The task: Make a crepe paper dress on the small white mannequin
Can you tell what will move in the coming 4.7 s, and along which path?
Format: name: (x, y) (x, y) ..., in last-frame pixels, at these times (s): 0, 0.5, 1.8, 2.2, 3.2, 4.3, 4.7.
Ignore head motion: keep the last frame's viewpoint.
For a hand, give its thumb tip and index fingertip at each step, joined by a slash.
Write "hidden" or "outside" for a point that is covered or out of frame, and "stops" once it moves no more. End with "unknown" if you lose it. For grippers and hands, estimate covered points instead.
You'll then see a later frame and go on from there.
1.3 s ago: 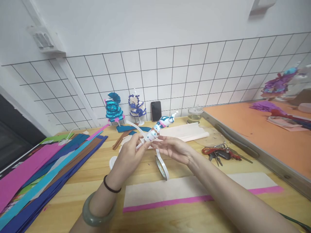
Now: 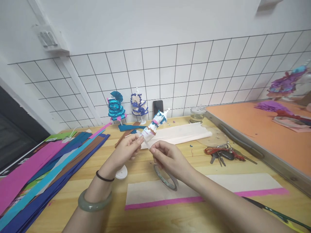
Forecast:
small white mannequin on a stand: (151, 128) (154, 128) (157, 129) (154, 133) (162, 128) (157, 131) (154, 131)
roll of white double-sided tape: (166, 176) (164, 167) (169, 165) (166, 170) (168, 170) (169, 172) (166, 174)
left hand: (144, 137)/(143, 144) (145, 137)/(142, 145) (144, 133)/(153, 142) (147, 136)/(153, 138) (169, 167)/(179, 173) (152, 140)/(147, 130) (152, 142)/(144, 126)
right hand: (151, 147)/(153, 154) (153, 144)/(157, 150) (155, 142)/(154, 142) (153, 146)/(151, 146) (160, 136)/(166, 144) (155, 143)/(153, 140) (154, 144)/(152, 133)

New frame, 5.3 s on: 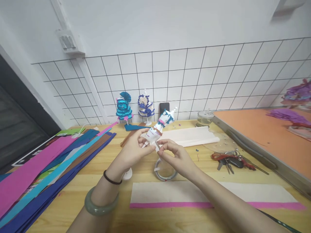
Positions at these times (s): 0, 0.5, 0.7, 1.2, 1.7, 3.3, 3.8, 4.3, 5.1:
roll of white double-sided tape: (165, 169) (166, 171) (165, 171) (164, 164) (161, 168) stops
yellow and black thread snips: (282, 223) (282, 223) (282, 223) (282, 223) (282, 223) hidden (205, 194) (168, 150) (162, 156)
left hand: (158, 146)/(154, 130) (155, 144)/(148, 128) (155, 144)/(146, 128) (156, 143)/(144, 127) (155, 143)/(143, 125) (151, 147)/(146, 127) (148, 146)/(150, 129) (148, 147)/(154, 131) (154, 150)/(161, 132)
right hand: (159, 151)/(160, 156) (160, 153)/(162, 159) (160, 155)/(162, 160) (155, 155)/(156, 158) (159, 146)/(158, 145) unknown

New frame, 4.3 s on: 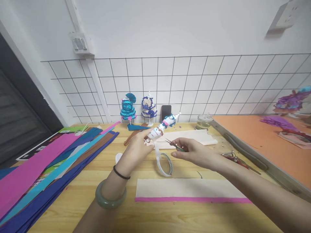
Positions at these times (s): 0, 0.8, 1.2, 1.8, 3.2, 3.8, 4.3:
small white mannequin on a stand: (160, 129) (163, 131) (162, 131) (167, 133) (170, 140) (167, 139) (162, 136)
roll of white double-sided tape: (165, 164) (166, 164) (166, 165) (165, 166) (165, 171) stops
yellow and black thread snips: (177, 146) (172, 152) (169, 151) (176, 148) (177, 151) (174, 153) (187, 154)
left hand: (155, 145)/(160, 131) (160, 147)/(167, 131) (162, 147)/(164, 134) (166, 151)/(169, 134) (168, 161)/(172, 149) (166, 161)/(165, 151) (164, 155)/(163, 146)
right hand: (171, 152)/(172, 149) (163, 152)/(165, 158) (164, 155)/(166, 156) (180, 150)/(177, 155) (174, 151)/(181, 153) (176, 154)/(179, 156) (187, 156)/(191, 157)

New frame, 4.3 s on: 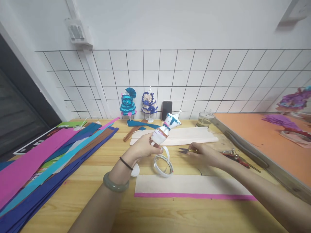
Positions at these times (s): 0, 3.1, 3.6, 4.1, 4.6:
small white mannequin on a stand: (163, 132) (150, 117) (152, 118) (156, 120) (164, 120)
roll of white double-sided tape: (163, 166) (193, 155) (193, 155) hidden hidden
yellow and black thread snips: (188, 151) (192, 155) (192, 155) hidden hidden
cream crepe paper strip with pink edge: (210, 188) (210, 188) (211, 184) (206, 179) (209, 171)
left hand: (164, 152)/(164, 142) (151, 122)/(143, 116) (152, 123)/(144, 117) (150, 119)/(159, 127) (156, 120)/(167, 123)
right hand: (188, 152)/(192, 154) (154, 187)/(155, 181) (156, 179)/(160, 179) (167, 157)/(169, 163) (174, 141)/(182, 150)

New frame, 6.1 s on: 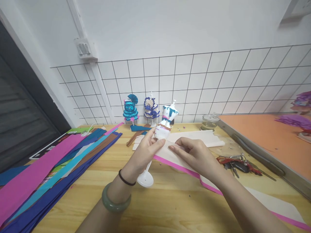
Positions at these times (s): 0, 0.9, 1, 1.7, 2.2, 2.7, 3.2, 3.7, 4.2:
small white mannequin on a stand: (164, 127) (165, 127) (165, 127) (165, 128) (168, 129) (170, 130) (168, 130) (170, 130) (171, 130)
cream crepe paper strip with pink edge: (207, 176) (207, 176) (207, 176) (207, 178) (206, 181) (205, 183) stops
left hand: (165, 139)/(161, 125) (165, 138)/(166, 128) (165, 137)/(166, 127) (165, 138)/(166, 125) (168, 141)/(167, 126) (169, 142)/(170, 125) (168, 142)/(167, 126) (170, 142)/(164, 124) (170, 142)/(168, 124)
right hand: (172, 146)/(180, 155) (173, 146)/(180, 155) (172, 146)/(180, 155) (171, 146)/(173, 152) (172, 147)/(169, 150) (172, 147)/(169, 149) (172, 147)/(171, 150) (171, 147)/(169, 150) (172, 145)/(174, 148)

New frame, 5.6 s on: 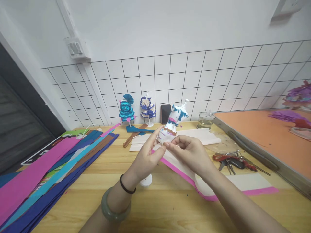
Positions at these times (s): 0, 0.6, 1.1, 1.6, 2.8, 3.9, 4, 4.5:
small white mannequin on a stand: (169, 131) (164, 129) (165, 129) (163, 128) (165, 129) (168, 131) (170, 129) (176, 126)
cream crepe paper strip with pink edge: (201, 182) (202, 182) (202, 181) (202, 178) (197, 180) stops
left hand: (166, 145)/(164, 124) (164, 141)/(162, 124) (164, 140)/(162, 124) (161, 139)/(156, 122) (163, 141)/(160, 123) (167, 147)/(155, 124) (166, 144)/(153, 124) (167, 145)/(154, 127)
right hand: (166, 143)/(172, 150) (167, 143)/(167, 149) (167, 143)/(170, 153) (169, 141)/(170, 150) (165, 142)/(168, 149) (167, 140)/(175, 122) (170, 138)/(177, 121) (172, 135)/(183, 119)

